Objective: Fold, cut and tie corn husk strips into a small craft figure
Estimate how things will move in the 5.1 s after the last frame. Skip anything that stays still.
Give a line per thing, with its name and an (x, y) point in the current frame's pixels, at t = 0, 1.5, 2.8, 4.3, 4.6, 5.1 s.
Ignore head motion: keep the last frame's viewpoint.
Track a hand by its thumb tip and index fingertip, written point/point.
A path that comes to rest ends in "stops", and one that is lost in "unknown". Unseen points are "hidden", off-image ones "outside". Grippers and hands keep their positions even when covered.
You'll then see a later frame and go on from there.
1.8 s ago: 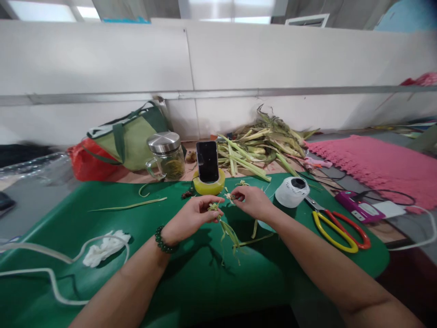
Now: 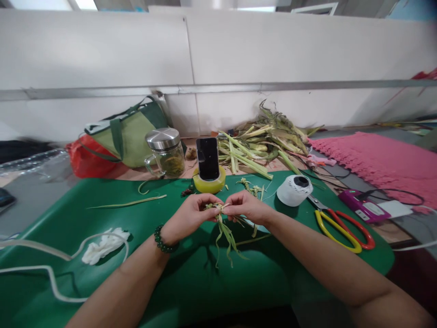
knotted corn husk figure with long tails: (221, 217) (214, 210) (218, 212) (214, 226) (208, 235) (213, 228)
small knotted corn husk piece: (223, 207) (234, 193) stops
left hand: (225, 210)/(225, 208) (221, 209)/(219, 189) (221, 210)/(220, 211) (212, 215)/(212, 215) (207, 222)/(209, 221) (216, 213)/(217, 208)
right hand: (222, 211)/(226, 214) (238, 196)/(236, 194) (220, 214)/(220, 219) (229, 216)/(238, 226) (229, 213)/(234, 218) (219, 221)/(226, 216)

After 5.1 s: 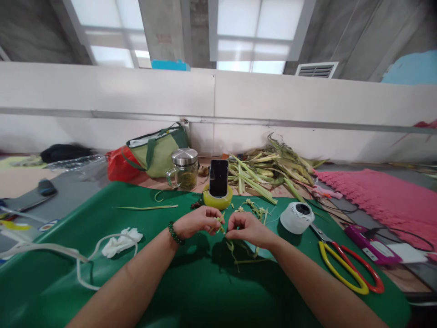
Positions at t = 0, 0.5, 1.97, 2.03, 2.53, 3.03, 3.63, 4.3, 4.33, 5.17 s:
knotted corn husk figure with long tails: (224, 230) (229, 212) (254, 208) (255, 210) hidden hidden (267, 203) stops
broad tapered corn husk leaf: hidden hidden hidden hidden hidden hidden (266, 145) (215, 189) (214, 189) (225, 186)
left hand: (223, 226)/(224, 222) (235, 233)/(231, 232) (224, 225)/(224, 229) (224, 224)/(224, 229) (224, 226)/(224, 229) (223, 225)/(222, 228) (223, 210)/(224, 214) (222, 203)/(218, 212) (222, 204)/(218, 213) (220, 199)/(217, 208)
right hand: (225, 233)/(231, 230) (228, 220)/(230, 210) (236, 225)/(235, 225) (238, 223)/(238, 225) (248, 194)/(250, 188) (251, 177)/(254, 173) (265, 145)/(260, 150) (216, 216)/(218, 204) (218, 213)/(220, 205) (222, 208)/(222, 207)

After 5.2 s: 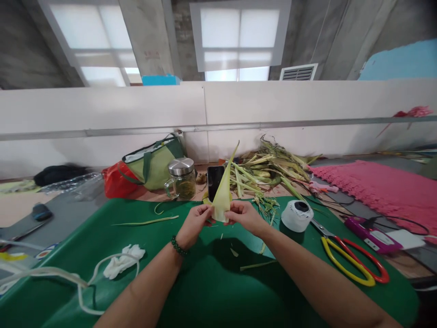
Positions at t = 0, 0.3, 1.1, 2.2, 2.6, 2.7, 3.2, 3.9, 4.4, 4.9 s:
broad tapered corn husk leaf: (223, 192) (223, 193) (217, 197) (217, 196) (216, 196) (216, 196) (215, 197) (216, 198) stops
left hand: (220, 206)/(217, 215) (225, 214)/(222, 219) (229, 222)/(224, 223) (226, 224)/(224, 224) (228, 223)/(225, 223) (228, 224)/(224, 224) (228, 225)/(224, 226) stops
right hand: (223, 214)/(223, 213) (224, 218)/(224, 212) (221, 223)/(225, 215) (225, 224)/(225, 215) (226, 223)/(225, 216) (226, 224)/(225, 215) (226, 223)/(226, 216) (224, 225)/(226, 218) (226, 227)/(227, 220) (226, 227)/(223, 224)

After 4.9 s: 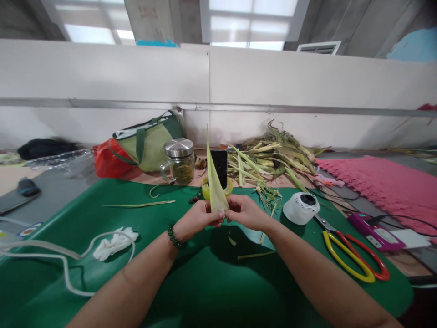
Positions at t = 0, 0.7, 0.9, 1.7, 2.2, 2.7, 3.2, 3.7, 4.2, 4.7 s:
broad tapered corn husk leaf: (216, 187) (217, 185) (225, 190) (216, 189) (210, 189) (219, 196) (221, 197) (220, 199) stops
left hand: (231, 216)/(226, 216) (227, 205)/(223, 219) (227, 210)/(223, 230) unknown
right hand: (225, 216)/(222, 212) (224, 212)/(227, 217) (224, 210)/(224, 214) (259, 177)/(261, 180) (239, 190)/(244, 194) (224, 212)/(231, 212) (223, 213)/(231, 213) (223, 215)/(229, 215) (225, 217)/(227, 219) (227, 218)/(226, 219)

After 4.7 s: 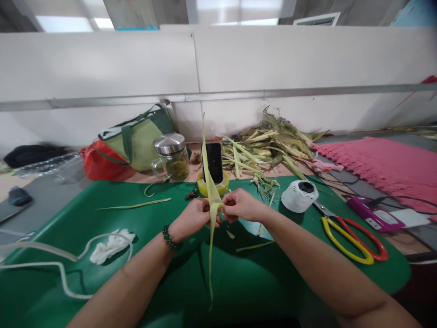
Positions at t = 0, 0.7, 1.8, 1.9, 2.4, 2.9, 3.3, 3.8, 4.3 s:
broad tapered corn husk leaf: (213, 196) (211, 196) (43, 155) (42, 191) (230, 178) (218, 186) (219, 188) (226, 181) (219, 188)
left hand: (227, 215)/(224, 216) (214, 218)/(218, 220) (71, 166)/(47, 167) (112, 163)/(102, 169) (224, 206)/(219, 213) (222, 207)/(222, 215) (222, 209)/(218, 212) (221, 206)/(216, 212) (222, 209)/(218, 215)
right hand: (223, 212)/(221, 214) (218, 213)/(222, 213) (251, 166)/(257, 169) (249, 167)/(254, 171) (227, 202)/(232, 204) (222, 210)/(222, 210) (221, 208)/(222, 209) (222, 204)/(225, 204) (220, 211)/(222, 211)

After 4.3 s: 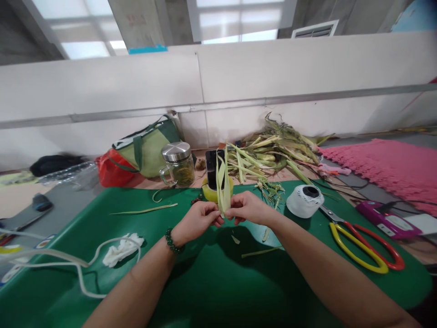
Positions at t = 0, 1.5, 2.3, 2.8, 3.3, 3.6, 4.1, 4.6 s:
broad tapered corn husk leaf: (224, 193) (227, 190) (227, 189) (238, 199) (240, 179) (226, 200) (223, 208) (218, 211)
thin corn husk strip: hidden hidden (218, 206) (159, 213) (79, 222) stops
left hand: (227, 213)/(223, 220) (226, 216)/(224, 220) (216, 211)/(215, 212) unknown
right hand: (225, 215)/(227, 216) (225, 217)/(224, 217) (229, 214)/(229, 218) (246, 195)/(244, 195) (236, 196)/(236, 200) (229, 229)/(230, 233) (226, 234)/(230, 239) (219, 237)/(222, 239)

